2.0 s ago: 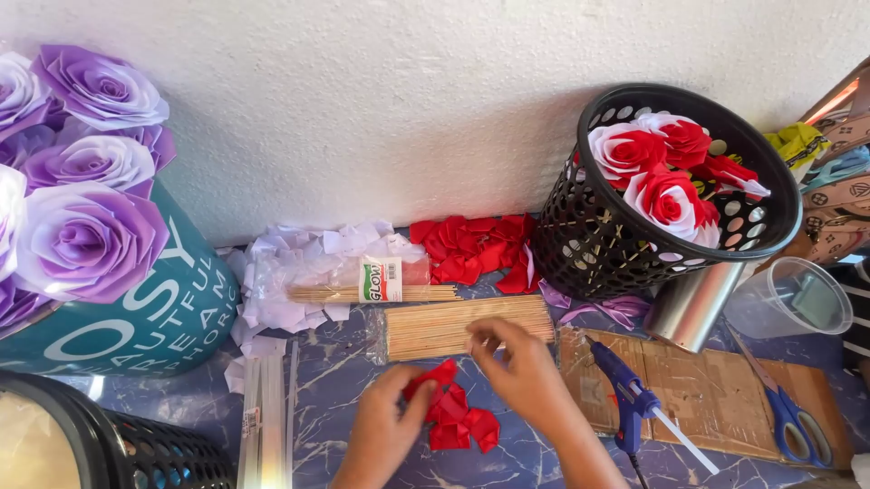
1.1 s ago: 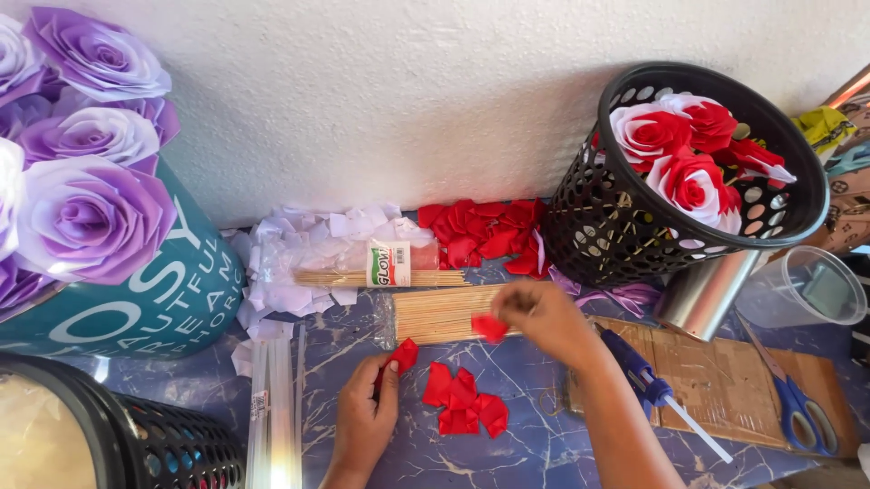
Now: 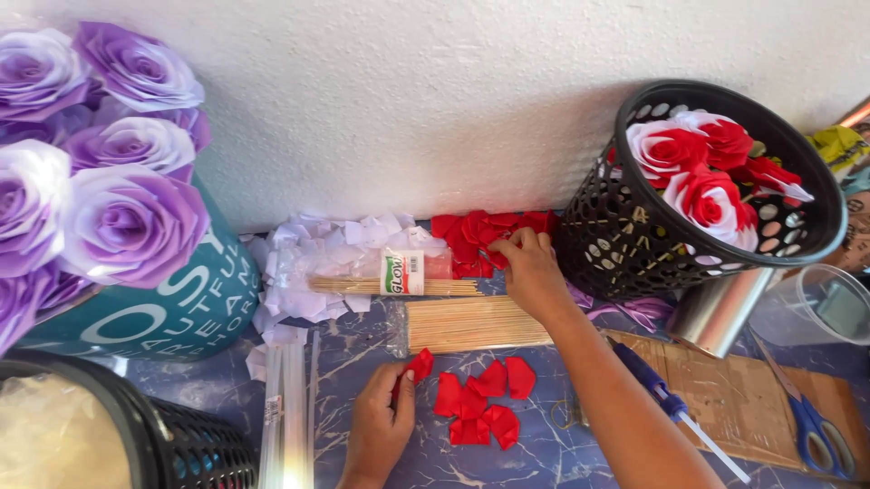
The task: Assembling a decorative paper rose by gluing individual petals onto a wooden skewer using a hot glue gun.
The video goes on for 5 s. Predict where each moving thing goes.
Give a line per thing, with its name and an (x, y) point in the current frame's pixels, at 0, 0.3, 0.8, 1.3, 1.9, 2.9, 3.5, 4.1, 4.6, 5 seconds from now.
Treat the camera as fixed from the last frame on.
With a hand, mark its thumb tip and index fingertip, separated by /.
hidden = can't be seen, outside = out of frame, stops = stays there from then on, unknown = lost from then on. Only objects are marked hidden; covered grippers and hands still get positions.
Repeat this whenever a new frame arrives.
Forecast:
red ribbon petal: (419, 365) (420, 365) (416, 366) (405, 367) (407, 368) (452, 374) (478, 394) (483, 393) (489, 401) (508, 394)
red ribbon petal: (521, 378) (521, 378) (521, 378) (525, 371) (530, 364) (537, 367) stops
red ribbon petal: hidden (470, 253) (495, 360) (494, 387) (495, 374) stops
left hand: (409, 376)/(414, 383) (410, 376)/(416, 381) (407, 376)/(414, 379) (399, 379)/(404, 380) (401, 381)/(405, 380) (445, 379)/(443, 379) (470, 405)/(465, 392) (482, 420)/(490, 398) (486, 423)/(493, 399) (498, 440)/(511, 427)
right hand: (512, 269)/(492, 249) (461, 272)/(465, 239) (502, 347)/(496, 337) (520, 394)/(498, 376) (519, 403)/(504, 386) (485, 419)/(477, 403) (494, 421)/(487, 418) (494, 423)/(492, 417) (491, 426)/(487, 421) (507, 420)/(509, 427)

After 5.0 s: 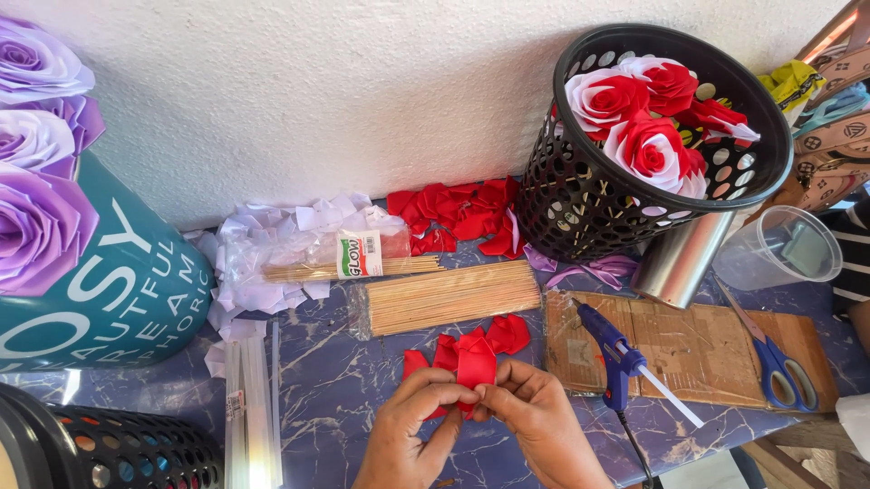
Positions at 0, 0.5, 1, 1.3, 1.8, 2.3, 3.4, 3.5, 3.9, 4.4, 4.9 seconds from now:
blue hot glue gun: (613, 348) (613, 348) (613, 348) (613, 348) (613, 348) (612, 350) (563, 403) (564, 403) (567, 408) (599, 386) (618, 355)
red ribbon petal: (474, 363) (472, 350) (473, 354) (485, 342) (482, 387) (471, 368) (473, 388) (474, 388) (478, 392) (438, 373) (449, 359)
left hand: (464, 409)/(475, 395) (466, 384)/(466, 380) (468, 376)/(444, 365) (464, 365)/(470, 364) (478, 384)/(484, 393) (465, 370)/(469, 370) (464, 394)/(473, 393) (464, 395)/(474, 393) (475, 402)/(480, 405) (447, 382)/(443, 390) (429, 373)/(426, 384)
right hand: (477, 389)/(480, 395) (472, 377)/(480, 383) (466, 371)/(464, 377) (473, 354)/(465, 353) (481, 372)/(476, 397) (598, 378)/(619, 359) (572, 404)/(555, 437) (572, 404)/(559, 438) (575, 412)/(568, 447) (601, 399)/(582, 391) (615, 386)/(646, 397)

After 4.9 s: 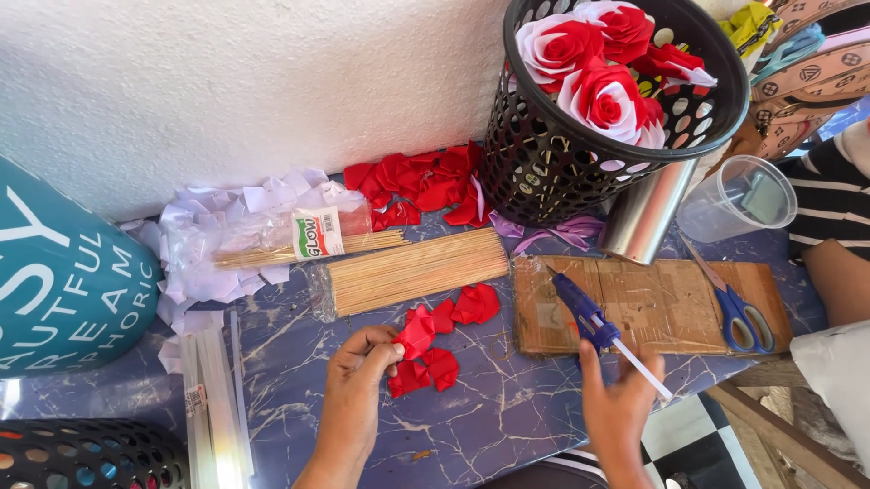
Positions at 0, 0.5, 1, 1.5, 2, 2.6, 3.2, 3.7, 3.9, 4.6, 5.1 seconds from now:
red ribbon petal: (416, 333) (447, 333) (425, 335) (405, 334) stops
white ribbon petal: hidden hidden hidden hidden hidden (295, 182) (407, 328) (440, 358) (412, 354) (421, 373) (421, 373)
white ribbon petal: hidden hidden hidden hidden hidden hidden (239, 294) (386, 355) (394, 363) (377, 371) (377, 371)
white ribbon petal: hidden hidden hidden hidden hidden hidden hidden hidden hidden (245, 285) (274, 293)
left hand: (398, 348)/(396, 360) (431, 355)/(423, 375) (406, 350)/(409, 367) (368, 346)/(372, 346) (355, 346)/(348, 373) (339, 345)/(349, 356) (263, 307)/(245, 291) (388, 372)/(370, 353) (386, 373)/(378, 352) (279, 329)/(284, 310) (288, 320)/(277, 296)
right hand: (587, 345)/(617, 354) (440, 357)/(435, 349) (450, 352)/(445, 347) (467, 311)/(467, 322) (336, 248)/(336, 246) (297, 182)/(302, 180) (424, 323)/(420, 322) (424, 359)/(420, 335) (428, 361)/(428, 332) (458, 349)/(449, 342) (447, 349)/(438, 344)

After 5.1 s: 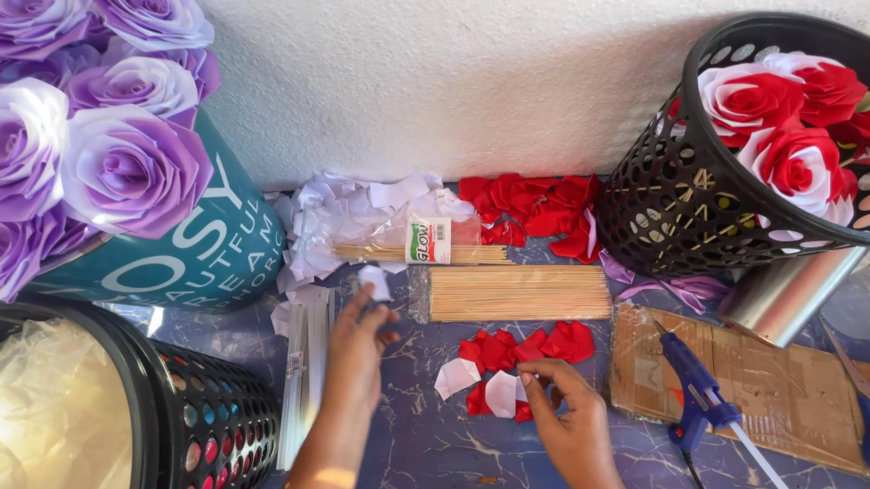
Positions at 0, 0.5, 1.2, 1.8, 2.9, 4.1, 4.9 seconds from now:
wooden skewer: hidden hidden hidden hidden hidden (620, 273) (568, 354)
red ribbon petal: (495, 350) (495, 350) (495, 350) (495, 350) (495, 350) (495, 350) (525, 348)
white ribbon petal: (374, 283) (444, 365) (444, 365) (444, 365) (438, 364) (442, 370) hidden
white ribbon petal: (391, 268) (398, 269) (443, 346) (443, 346) (433, 340) stops
left hand: (381, 311)/(373, 286) (416, 300)/(409, 274) (360, 305)/(342, 282) (382, 310)/(389, 281) (430, 371)/(430, 347) (428, 369)/(432, 347) (500, 338)/(507, 317)
right hand: (529, 377)/(519, 369) (535, 386)/(525, 379) (538, 390)/(528, 383) (543, 391)/(532, 382) (552, 336)/(547, 327) (628, 261)/(636, 238) (579, 375)/(576, 367)

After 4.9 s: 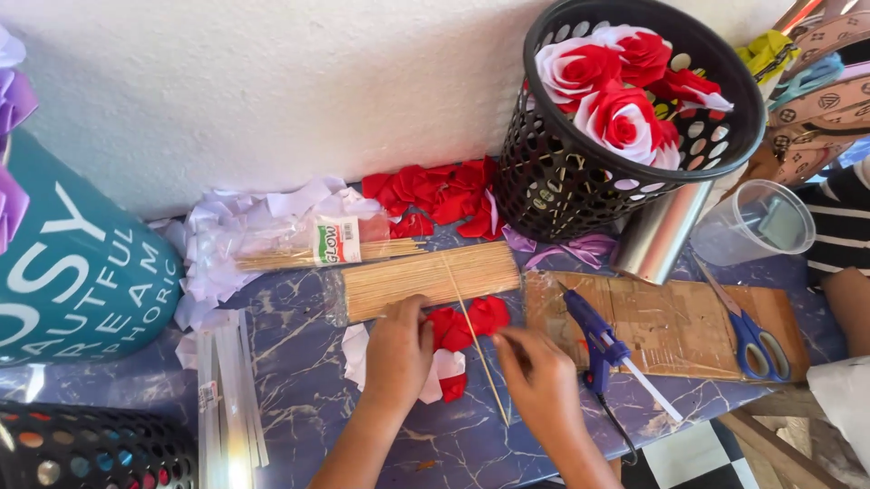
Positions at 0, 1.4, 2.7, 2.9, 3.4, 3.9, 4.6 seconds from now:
blue hot glue gun: (597, 334) (488, 364) (587, 326) stops
wooden skewer: (474, 337) (474, 337) (474, 337) (474, 337) (476, 337) (491, 364) (490, 380)
red ribbon petal: (446, 329) (416, 347) (415, 335) (415, 343) (379, 364) (378, 369) (374, 356)
left hand: (425, 324)/(429, 303) (414, 354)/(417, 344) (396, 347)/(395, 341) (399, 350)/(400, 346) (380, 366)/(387, 362) (382, 368)/(389, 354) (404, 383)/(415, 376)
right hand: (499, 344)/(497, 337) (480, 365)/(491, 377) (564, 387)/(581, 407) (493, 351)/(494, 347) (440, 341)/(431, 339) (441, 385)/(441, 379) (443, 382)/(441, 378)

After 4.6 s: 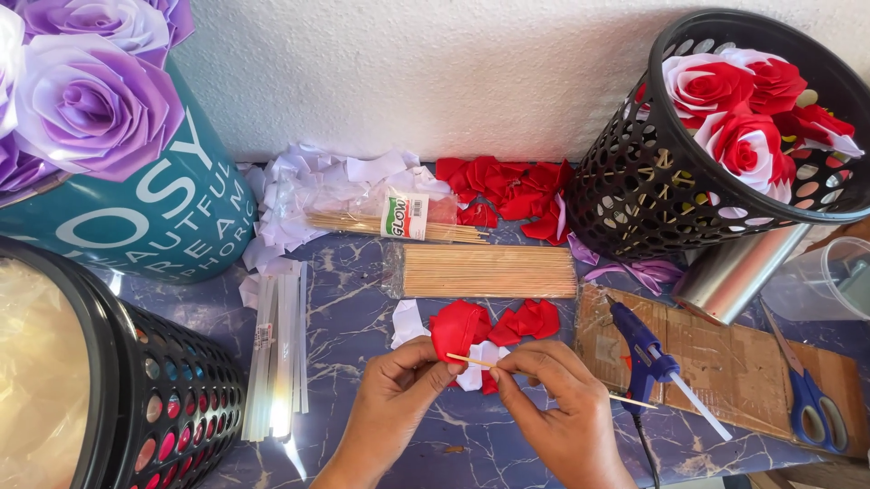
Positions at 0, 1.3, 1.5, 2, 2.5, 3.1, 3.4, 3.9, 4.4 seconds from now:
wooden skewer: (551, 380) (545, 389) (545, 394) (538, 400) (539, 411) (523, 413) (522, 417) (515, 423) (516, 423)
red ribbon petal: (458, 330) (466, 329) (466, 327) (461, 328) (449, 332) (455, 329) (453, 330) (441, 332) (440, 325)
left hand: (461, 365)/(470, 361) (447, 361)/(459, 354) (460, 361)/(468, 367) (450, 353)/(450, 369) (440, 350)/(447, 362) (448, 344)/(452, 348) (448, 348)/(451, 351) (443, 348)/(445, 350) (448, 342)/(446, 341)
right hand: (500, 372)/(499, 368) (502, 375)/(495, 369) (502, 378)/(492, 367) (485, 379)/(478, 373) (478, 371)/(476, 358) (472, 376)/(466, 367) (478, 373)/(465, 370) (476, 383)/(464, 384) (471, 380)/(462, 375)

